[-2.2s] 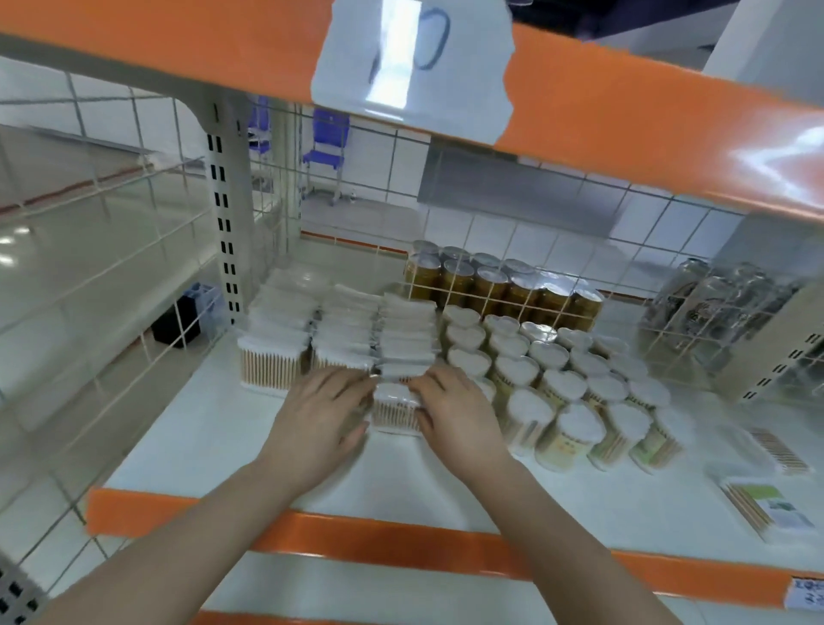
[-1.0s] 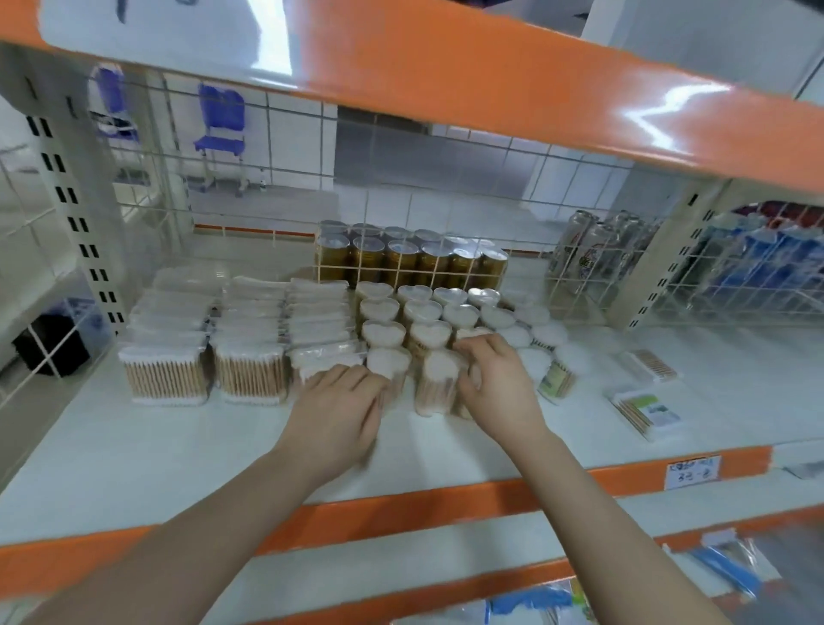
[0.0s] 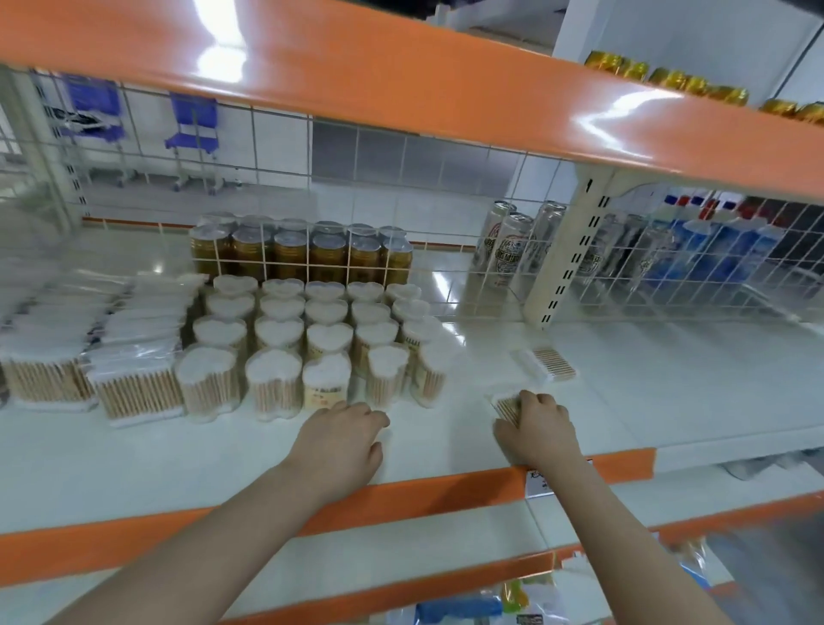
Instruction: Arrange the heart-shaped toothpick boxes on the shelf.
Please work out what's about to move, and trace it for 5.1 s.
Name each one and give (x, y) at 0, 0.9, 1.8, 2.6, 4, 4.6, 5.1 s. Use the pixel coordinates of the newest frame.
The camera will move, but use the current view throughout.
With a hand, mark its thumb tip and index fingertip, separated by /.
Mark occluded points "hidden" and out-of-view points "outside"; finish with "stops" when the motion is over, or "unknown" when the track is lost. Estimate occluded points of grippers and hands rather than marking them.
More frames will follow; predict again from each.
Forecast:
green-label cotton swab pack: (512, 408) (485, 384) (345, 387) (319, 391) (273, 419) (121, 463) (11, 448)
left hand: (386, 426)/(397, 400) (383, 422)/(392, 394) (297, 390)/(293, 396) (273, 370)/(281, 360) (240, 402)/(244, 369) (80, 473)/(87, 426) outside
right hand: (501, 420)/(520, 400) (470, 405)/(513, 342) (331, 427)/(371, 333) (326, 424)/(334, 349) (321, 437)/(313, 380) (268, 418)/(247, 395) (196, 407)/(178, 383)

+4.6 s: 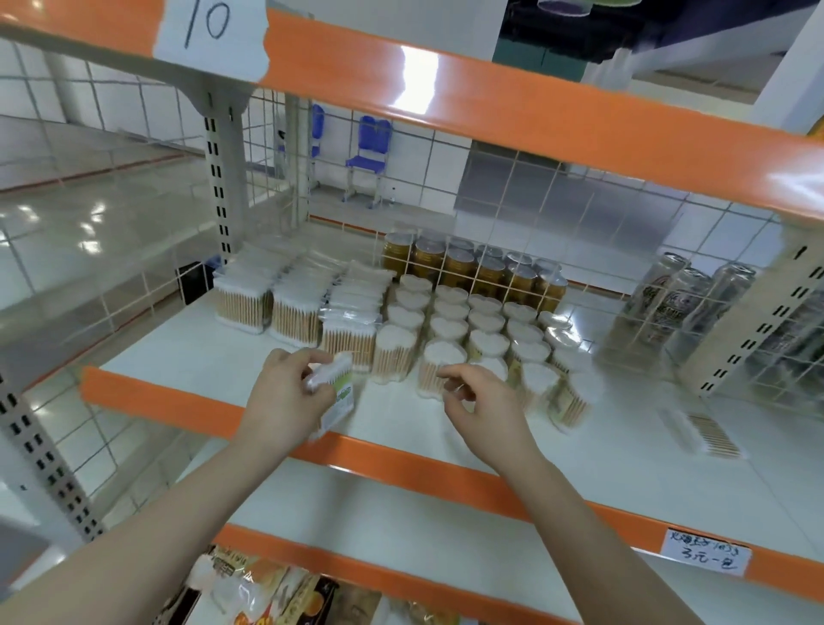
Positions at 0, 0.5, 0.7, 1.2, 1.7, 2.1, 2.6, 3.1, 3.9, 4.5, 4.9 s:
green-label cotton swab pack: (331, 393) (271, 360) (281, 343) (291, 348) (282, 367) (299, 349) (312, 344) (293, 324) stops
left hand: (322, 388)/(331, 358) (262, 370)/(276, 344) (257, 386)/(279, 359) (266, 372)/(294, 337) (248, 375)/(274, 336) (272, 345)/(288, 312) (276, 355)/(297, 316) (302, 332)/(317, 309) (437, 397)/(454, 370) (550, 420)/(560, 403) (598, 434)/(611, 420)
right hand: (447, 390)/(434, 368) (396, 366)/(386, 345) (383, 353)/(375, 333) (369, 349)/(366, 321) (348, 339)/(342, 294) (346, 339)/(345, 298) (350, 365)/(350, 325) (367, 334)/(370, 298) (547, 401)/(543, 364) (654, 440)/(652, 405) (697, 448)/(698, 416)

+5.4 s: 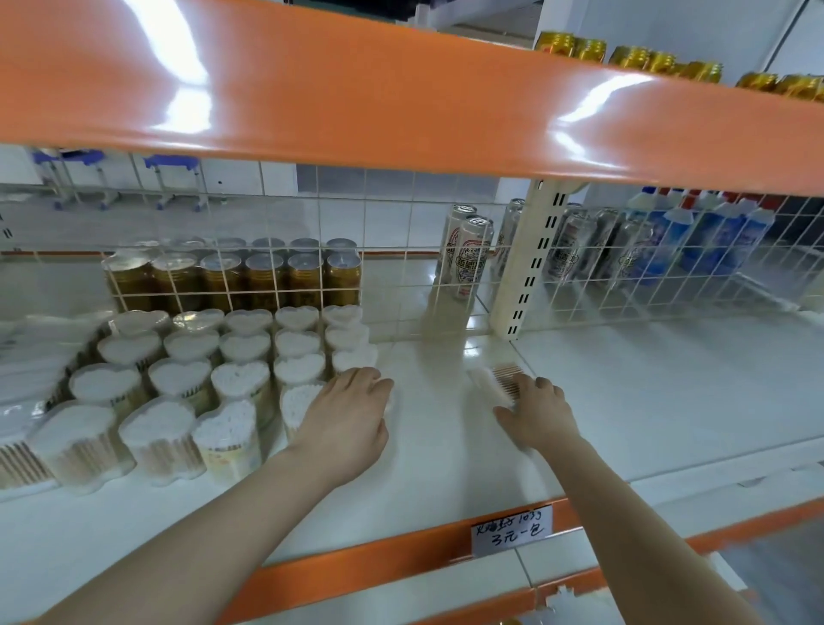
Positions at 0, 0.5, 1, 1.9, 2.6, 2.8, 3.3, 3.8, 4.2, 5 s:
green-label cotton swab pack: (503, 384) (499, 392) (470, 409) (382, 466) (138, 518) (83, 525) (3, 523) outside outside outside
left hand: (370, 445)/(381, 420) (368, 427)/(381, 390) (362, 437)/(372, 416) (271, 507)/(286, 457) (105, 549)/(108, 493) (50, 550)/(58, 513) outside outside outside outside
right hand: (498, 404)/(518, 381) (493, 414)/(514, 385) (459, 427)/(485, 390) (385, 452)/(396, 451) (152, 479)/(172, 508) (81, 484)/(127, 507) (17, 529)/(21, 493) outside outside outside

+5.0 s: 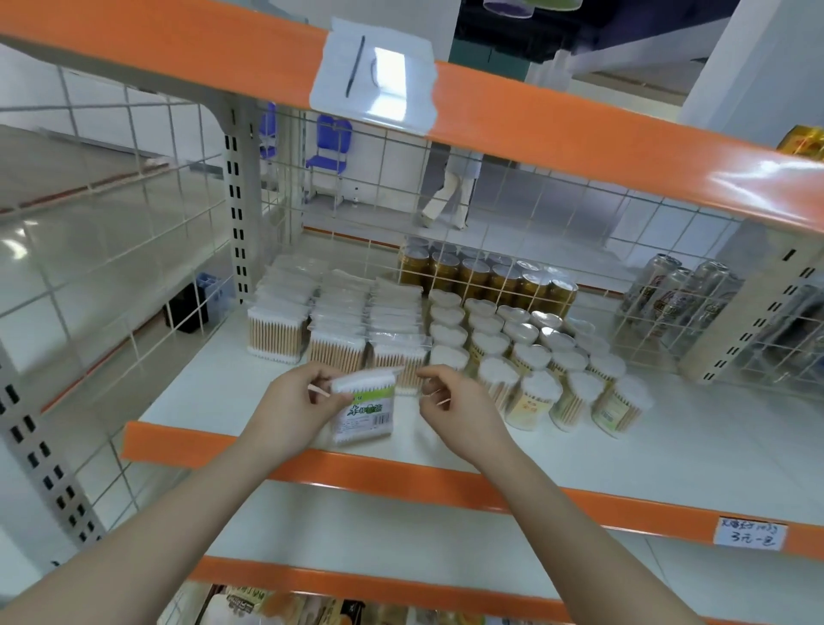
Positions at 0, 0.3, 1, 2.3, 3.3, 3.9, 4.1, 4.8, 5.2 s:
green-label cotton swab pack: (362, 406) (299, 391) (281, 369) (285, 348) (272, 337) (278, 345) (277, 347) (285, 345) (284, 343)
left hand: (348, 393)/(348, 384) (290, 386)/(284, 379) (279, 394)/(302, 344) (246, 376)/(267, 324) (254, 399)/(259, 364) (248, 367)/(275, 333) (246, 364)/(278, 332) (264, 362)/(282, 323) (267, 362)/(277, 329)
right hand: (422, 394)/(413, 363) (402, 372)/(392, 348) (359, 351)/(349, 323) (340, 354)/(334, 317) (392, 378)/(381, 344) (355, 352)/(344, 324) (348, 348)/(339, 317) (352, 349)/(341, 320) (357, 350)/(347, 319)

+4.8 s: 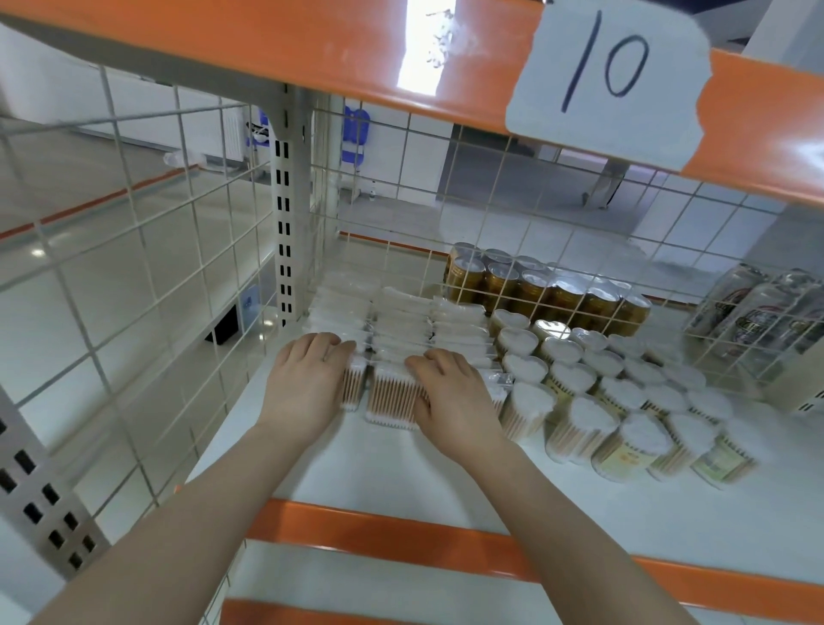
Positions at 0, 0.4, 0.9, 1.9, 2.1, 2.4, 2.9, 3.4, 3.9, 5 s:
heart-shaped toothpick box: (527, 411) (527, 411) (527, 411) (527, 411) (527, 411) (527, 411) (523, 415) (533, 435) (544, 438) (534, 423)
left hand: (319, 401)/(340, 356) (326, 404)/(335, 365) (371, 438)/(371, 427) (502, 580)/(503, 556) (505, 556)/(505, 547) (490, 499)/(491, 482) (471, 471)/(471, 455) (480, 477)/(483, 463) (482, 473)/(486, 457) (479, 470)/(483, 461)
right hand: (422, 390)/(408, 354) (430, 392)/(415, 354) (447, 426)/(433, 404) (585, 549)/(557, 521) (593, 520)/(566, 490) (579, 433)/(566, 411) (512, 402)/(529, 380) (539, 431)/(524, 392) (549, 426)/(535, 393) (536, 420)/(528, 390)

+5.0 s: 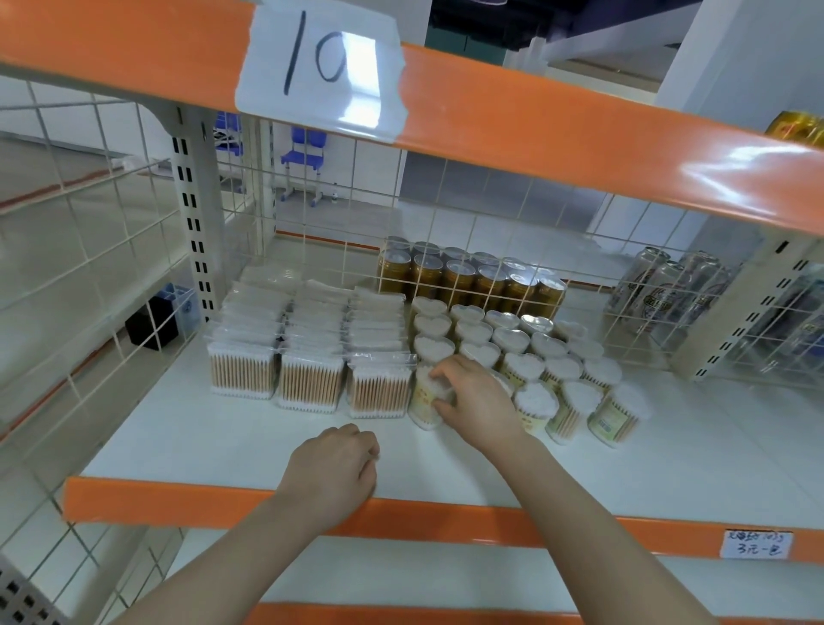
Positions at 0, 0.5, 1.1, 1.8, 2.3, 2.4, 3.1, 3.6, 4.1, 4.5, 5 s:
heart-shaped toothpick box: (430, 396) (439, 380) stops
heart-shaped toothpick box: (484, 408) (484, 408) (501, 404) (499, 408) (496, 411) (497, 416) (502, 426) (490, 425) (491, 422) (489, 407) (487, 400)
left hand: (376, 442)/(386, 435) (409, 448)/(412, 449) (474, 429)/(476, 406) (471, 403)/(510, 361) (480, 403)/(510, 370) (487, 406)/(513, 372) (493, 460)/(482, 416) (466, 456)/(487, 402) (464, 462)/(484, 402) (484, 448)/(475, 399) (473, 433)/(476, 385)
right hand: (436, 394)/(430, 367) (537, 385)/(518, 365) (555, 408)/(533, 382) (550, 407)/(532, 378) (549, 402)/(535, 377) (549, 402)/(535, 377) (541, 405)/(537, 383) (534, 405)/(527, 375) (540, 408)/(528, 379) stops

